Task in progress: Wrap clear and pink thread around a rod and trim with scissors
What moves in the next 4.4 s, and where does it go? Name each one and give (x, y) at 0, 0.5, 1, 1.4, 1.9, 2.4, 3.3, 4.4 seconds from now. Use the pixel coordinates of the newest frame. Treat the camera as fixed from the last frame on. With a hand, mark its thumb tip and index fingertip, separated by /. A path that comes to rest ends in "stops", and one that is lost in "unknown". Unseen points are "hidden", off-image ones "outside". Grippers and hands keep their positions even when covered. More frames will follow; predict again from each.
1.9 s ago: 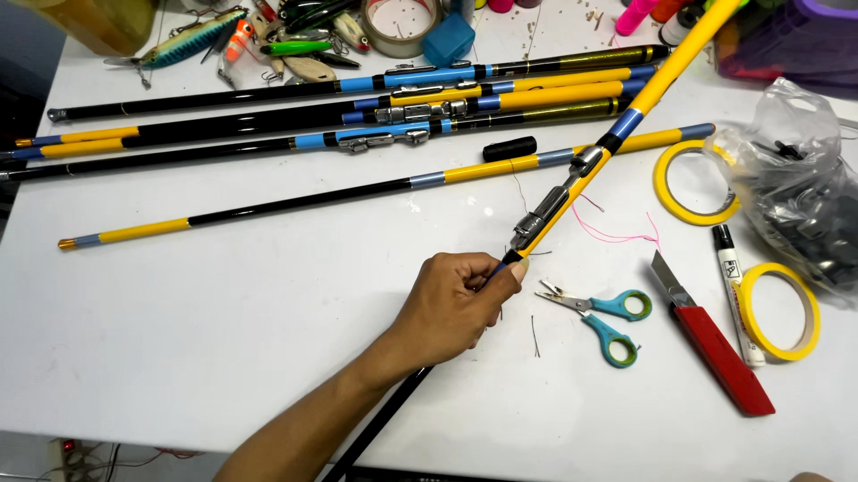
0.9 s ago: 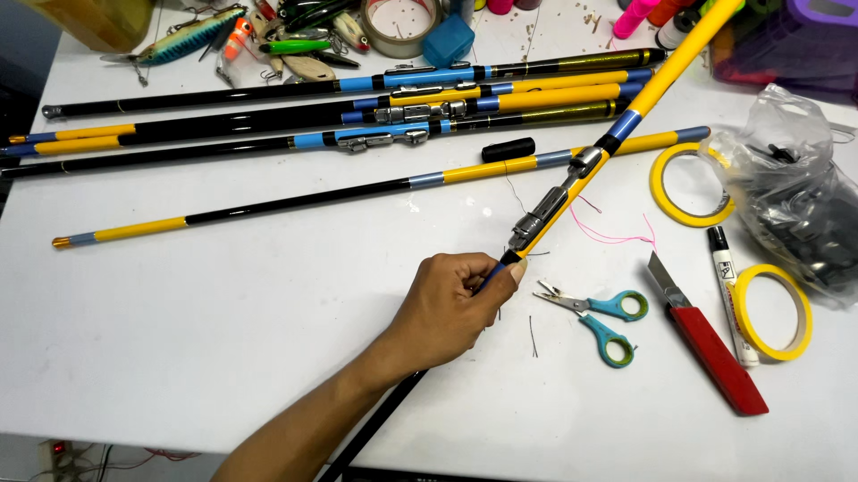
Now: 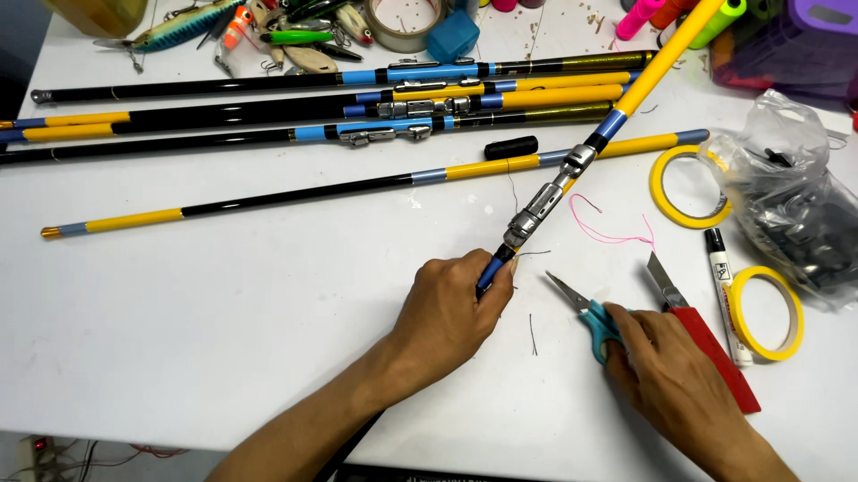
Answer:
small teal-handled scissors: (589, 311) (594, 311) (563, 291) (559, 289) (569, 287) (597, 314) (606, 299) (606, 299)
thin dark wrapping thread: (513, 195) (513, 195) (513, 195) (513, 195) (513, 195) (513, 195) (515, 284) (537, 272)
left hand: (510, 270)/(479, 299) (509, 272)/(479, 294) (509, 280)/(484, 295) (507, 279)/(482, 296) (508, 275)/(484, 290) (513, 272)/(481, 308) (520, 251)/(510, 291) (529, 278)/(490, 263)
right hand: (610, 352)/(609, 307) (607, 370)/(605, 296) (590, 342)/(581, 279) (590, 336)/(574, 278) (586, 349)/(584, 278) (620, 362)/(645, 356) (533, 297)/(518, 275) (592, 300)/(606, 334)

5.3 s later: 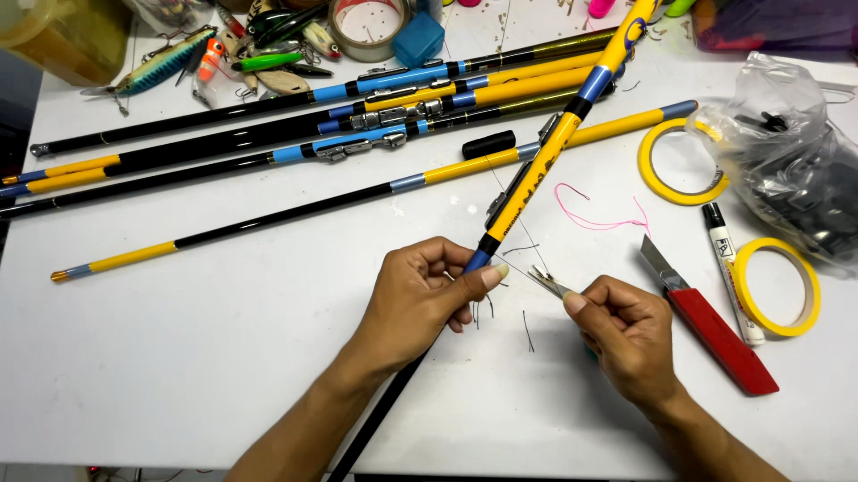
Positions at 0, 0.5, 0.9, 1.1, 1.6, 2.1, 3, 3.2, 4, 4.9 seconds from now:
yellow and black fishing rod with metal reel seat: (503, 221) (516, 229) (530, 231) (532, 234) (535, 240) (527, 234) (550, 250) (546, 248) (519, 230) (542, 241)
thin dark wrapping thread: (526, 274) (532, 280) (536, 282) (538, 283) (540, 287) (538, 284) (547, 289) (544, 291) (532, 280) (544, 287)
left hand: (502, 275)/(490, 275) (513, 286)/(493, 282) (510, 281)/(506, 289) (511, 278)/(515, 297) (527, 307)/(502, 290) (511, 276)/(520, 280) (538, 309)/(514, 303) (533, 306)/(515, 299) (515, 289)/(486, 286) (525, 295)/(513, 301)

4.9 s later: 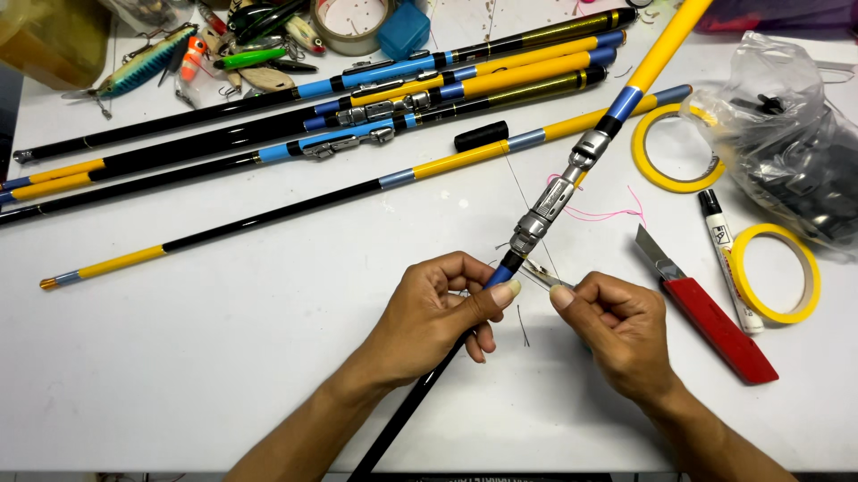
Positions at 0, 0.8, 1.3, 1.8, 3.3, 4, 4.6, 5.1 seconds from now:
yellow and black fishing rod with metal reel seat: (530, 234) (525, 235) (514, 230) (533, 239) (534, 245) (539, 248) (545, 247) (550, 256)
left hand: (514, 290)/(503, 296) (510, 291)/(505, 291) (499, 275)/(490, 289) (511, 284)/(507, 296) (509, 285)/(519, 300) (507, 282)/(524, 298) (521, 298)/(517, 302) (518, 294)/(542, 307)

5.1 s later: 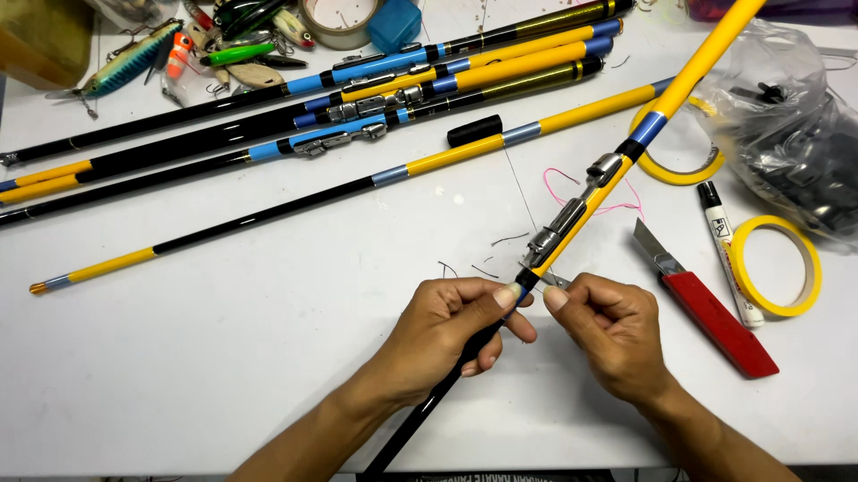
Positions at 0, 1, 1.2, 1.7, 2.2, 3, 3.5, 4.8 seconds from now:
yellow and black fishing rod with metal reel seat: (546, 253) (516, 237) (521, 240) (520, 240) (533, 243) stops
left hand: (513, 292)/(538, 305) (516, 302)/(484, 284) (517, 305)/(484, 294) (517, 303)/(496, 282) (521, 310)/(498, 287) (518, 304)/(505, 309) (514, 300)/(505, 307) (511, 298)/(508, 309)

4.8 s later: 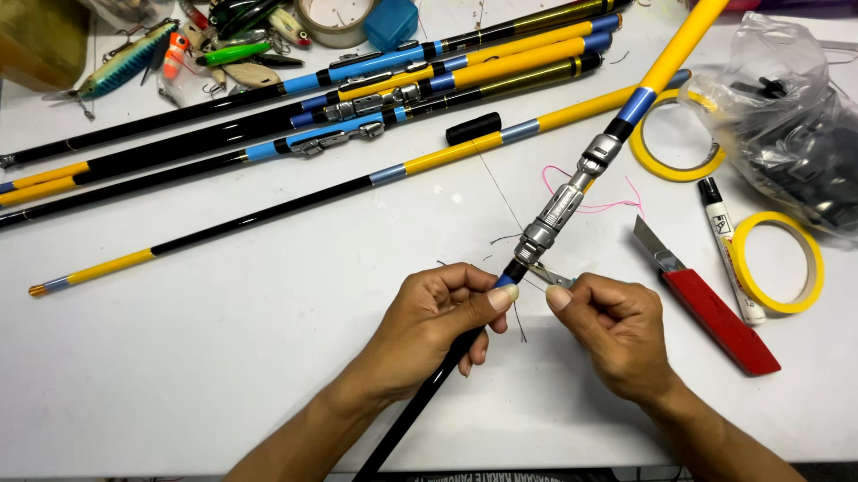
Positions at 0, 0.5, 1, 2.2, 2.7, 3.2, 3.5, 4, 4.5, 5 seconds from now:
yellow and black fishing rod with metal reel seat: (535, 242) (516, 237) (523, 241) (533, 245) (518, 235) (521, 240) (520, 239) (514, 230) (529, 238) (534, 242)
left hand: (509, 294)/(507, 306) (515, 302)/(488, 282) (501, 285)/(502, 299) (510, 293)/(516, 306) (495, 285)/(501, 283) (502, 288)/(502, 293) (490, 276)/(509, 291) (488, 273)/(505, 287) (506, 287)/(504, 301) (522, 305)/(499, 299)

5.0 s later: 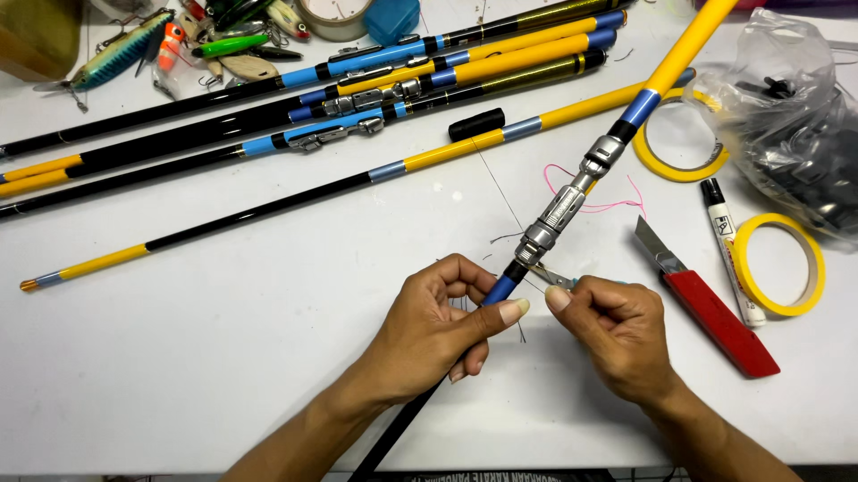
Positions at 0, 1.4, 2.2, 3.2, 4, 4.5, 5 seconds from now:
left hand: (521, 308)/(498, 301) (517, 302)/(499, 292) (516, 304)/(503, 287) (507, 288)/(525, 303) (510, 293)/(518, 313) (509, 297)/(505, 311) (507, 292)/(497, 313)

